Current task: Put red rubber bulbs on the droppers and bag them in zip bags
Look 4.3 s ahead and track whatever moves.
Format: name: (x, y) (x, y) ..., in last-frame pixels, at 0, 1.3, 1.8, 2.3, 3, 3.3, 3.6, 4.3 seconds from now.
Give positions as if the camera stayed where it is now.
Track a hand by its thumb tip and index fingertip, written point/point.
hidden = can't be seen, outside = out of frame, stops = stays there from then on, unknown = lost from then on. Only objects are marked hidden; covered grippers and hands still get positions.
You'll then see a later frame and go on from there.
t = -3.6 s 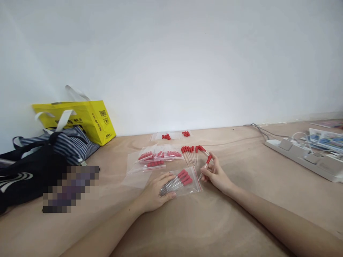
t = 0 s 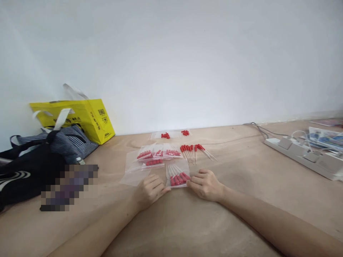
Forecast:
zip bag filled with red-bulb droppers: (178, 176) (172, 149) stops
empty clear zip bag: (132, 158) (132, 158) (134, 158) (143, 166) (168, 184) (167, 184) (166, 184) (173, 185)
left hand: (167, 188)/(165, 191) (173, 145)/(172, 145) (135, 156)/(129, 153) unknown
right hand: (190, 185)/(190, 187) (188, 193)/(185, 189) (188, 199)/(180, 187) (188, 196)/(180, 186) (188, 193)/(181, 181) (189, 194)/(181, 183) (191, 207)/(181, 189) (197, 215)/(184, 197)

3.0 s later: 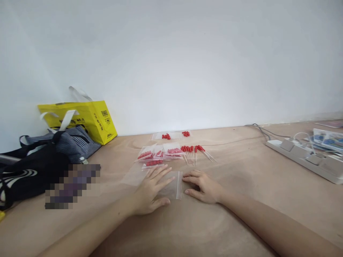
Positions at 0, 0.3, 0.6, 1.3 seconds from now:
left hand: (169, 201)/(175, 182) (180, 200)/(183, 177) (181, 200)/(181, 175) (175, 199)/(177, 175)
right hand: (187, 194)/(180, 182) (188, 195)/(180, 183) (189, 208)/(180, 190) (195, 216)/(183, 198)

